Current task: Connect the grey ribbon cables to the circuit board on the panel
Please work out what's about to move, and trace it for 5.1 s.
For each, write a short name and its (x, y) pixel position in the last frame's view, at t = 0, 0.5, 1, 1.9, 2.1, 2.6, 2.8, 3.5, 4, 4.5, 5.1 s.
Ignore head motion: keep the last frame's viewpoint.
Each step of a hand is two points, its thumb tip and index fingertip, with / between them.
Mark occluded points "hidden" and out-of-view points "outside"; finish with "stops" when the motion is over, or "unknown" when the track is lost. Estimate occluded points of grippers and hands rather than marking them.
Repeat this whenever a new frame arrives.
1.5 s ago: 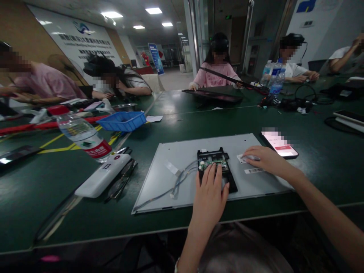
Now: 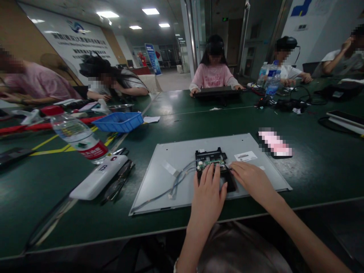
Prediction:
long white tape strip: (170, 168) (170, 168) (170, 168) (168, 169) (174, 175) (184, 183) (184, 183) (186, 181) (173, 173) (161, 166) (161, 163)
short white tape strip: (229, 166) (230, 167) (231, 168) (230, 167) (230, 168) (230, 167) (230, 168) (229, 165) (237, 162) (244, 158) (251, 155)
right hand: (234, 172)/(229, 170) (236, 173)/(228, 168) (238, 172)/(229, 169) (240, 174)/(233, 169) (241, 174)/(234, 170) (240, 174)/(233, 169) (239, 177)/(230, 172) (238, 176)/(229, 164) (250, 169)/(245, 161) (213, 152)/(208, 141) (203, 151)/(200, 151)

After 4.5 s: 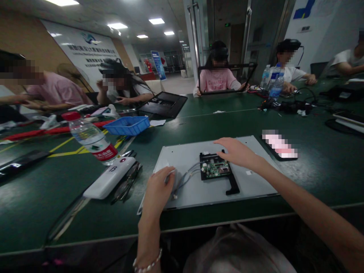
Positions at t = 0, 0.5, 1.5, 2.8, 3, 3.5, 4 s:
short white tape strip: (248, 160) (255, 156) stops
small white tape piece: hidden (207, 153) (233, 149) hidden hidden hidden hidden
left hand: (174, 174)/(177, 169) (170, 173)/(173, 169) (172, 172)/(175, 168) (226, 185)/(224, 169) stops
right hand: (218, 153)/(213, 143) (208, 152)/(205, 153) (235, 149)/(232, 148) (220, 153)/(221, 156) (218, 152)/(221, 154) (219, 150)/(219, 152) (217, 153)/(217, 155)

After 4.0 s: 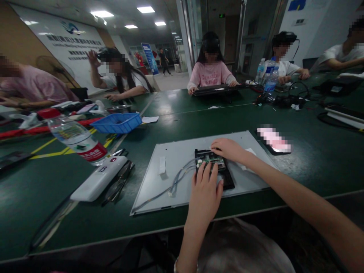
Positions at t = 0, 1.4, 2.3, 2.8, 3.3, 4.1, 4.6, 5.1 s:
long white tape strip: (163, 165) (163, 165) (163, 165) (163, 165) (163, 165) (162, 166) (184, 180) (185, 181)
short white tape strip: (250, 152) (247, 155) (229, 164) stops
right hand: (212, 150)/(212, 152) (248, 158)/(240, 156) (230, 163)/(228, 163) (229, 165)/(227, 164) (232, 161)/(228, 161) (233, 160)/(229, 162) stops

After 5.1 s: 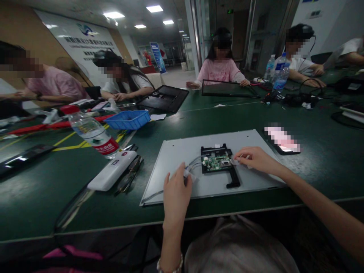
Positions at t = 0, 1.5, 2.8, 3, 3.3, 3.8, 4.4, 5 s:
long white tape strip: (191, 175) (179, 159) (180, 158) (179, 157) (181, 163) (181, 163) hidden hidden
short white tape strip: (235, 162) (249, 151) stops
small white tape piece: (218, 146) (218, 146) (235, 138) stops
left hand: (188, 176)/(186, 164) (181, 166)/(183, 163) (191, 175)/(194, 165) (191, 171)/(192, 162) (187, 130)/(189, 123) (203, 141)/(205, 136) (209, 155)/(212, 145) (200, 174)/(209, 145)
right hand: (239, 159)/(234, 161) (250, 149)/(248, 149) (236, 137)/(232, 139) (237, 140)/(232, 139) (236, 138)/(232, 137) (235, 138)/(232, 137) (238, 139)/(234, 137) (235, 138)/(235, 140)

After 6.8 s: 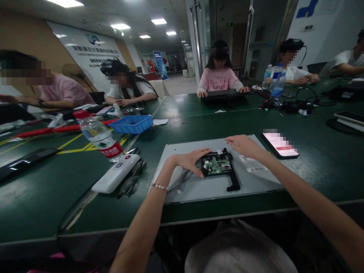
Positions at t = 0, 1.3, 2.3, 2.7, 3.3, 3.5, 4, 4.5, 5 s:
long white tape strip: (185, 165) (185, 165) (185, 165) (185, 165) (185, 165) (185, 165) (185, 165) (184, 165) (188, 174)
short white tape strip: hidden (251, 153) (235, 161) (237, 162) (235, 164) stops
left hand: (201, 179)/(211, 150) (203, 179)/(212, 150) (203, 179)/(212, 150) (203, 179)/(212, 151) (203, 179)/(212, 151) (203, 179)/(213, 151) (191, 150)/(191, 142) (183, 161)/(184, 159) (187, 169)/(186, 165)
right hand: (229, 143)/(224, 141) (249, 155)/(252, 155) (237, 162)/(235, 158) (239, 162)/(237, 162) (235, 164)/(235, 163) (233, 164)/(233, 164) (234, 156)/(233, 159) (234, 157)/(232, 160) (233, 161)/(231, 164)

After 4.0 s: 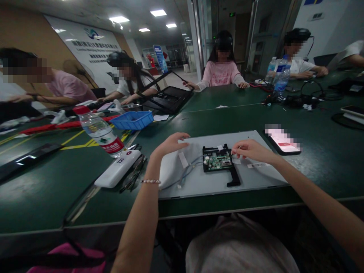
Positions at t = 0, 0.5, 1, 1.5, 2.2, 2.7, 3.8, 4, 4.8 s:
long white tape strip: (184, 160) (184, 161) (187, 169) (188, 171) (189, 174) (189, 173) (188, 170) (188, 170) hidden
short white tape strip: (236, 161) (236, 161) (236, 161) (236, 161) (236, 161) (236, 161) (236, 161) (236, 161) (245, 152)
left hand: (190, 146)/(191, 138) (182, 157)/(184, 155) (186, 165)/(186, 160) (187, 169)/(183, 169) (187, 172)/(183, 171) (184, 170)/(181, 170) (189, 164)/(189, 162) (184, 160)/(182, 158) (208, 149)/(211, 145)
right hand: (234, 151)/(233, 155) (234, 153)/(232, 156) (233, 157)/(231, 160) (226, 154)/(219, 153) (195, 191)/(196, 186) (197, 187)/(199, 185) (206, 156)/(200, 153) (226, 147)/(221, 148) (243, 150)/(242, 150)

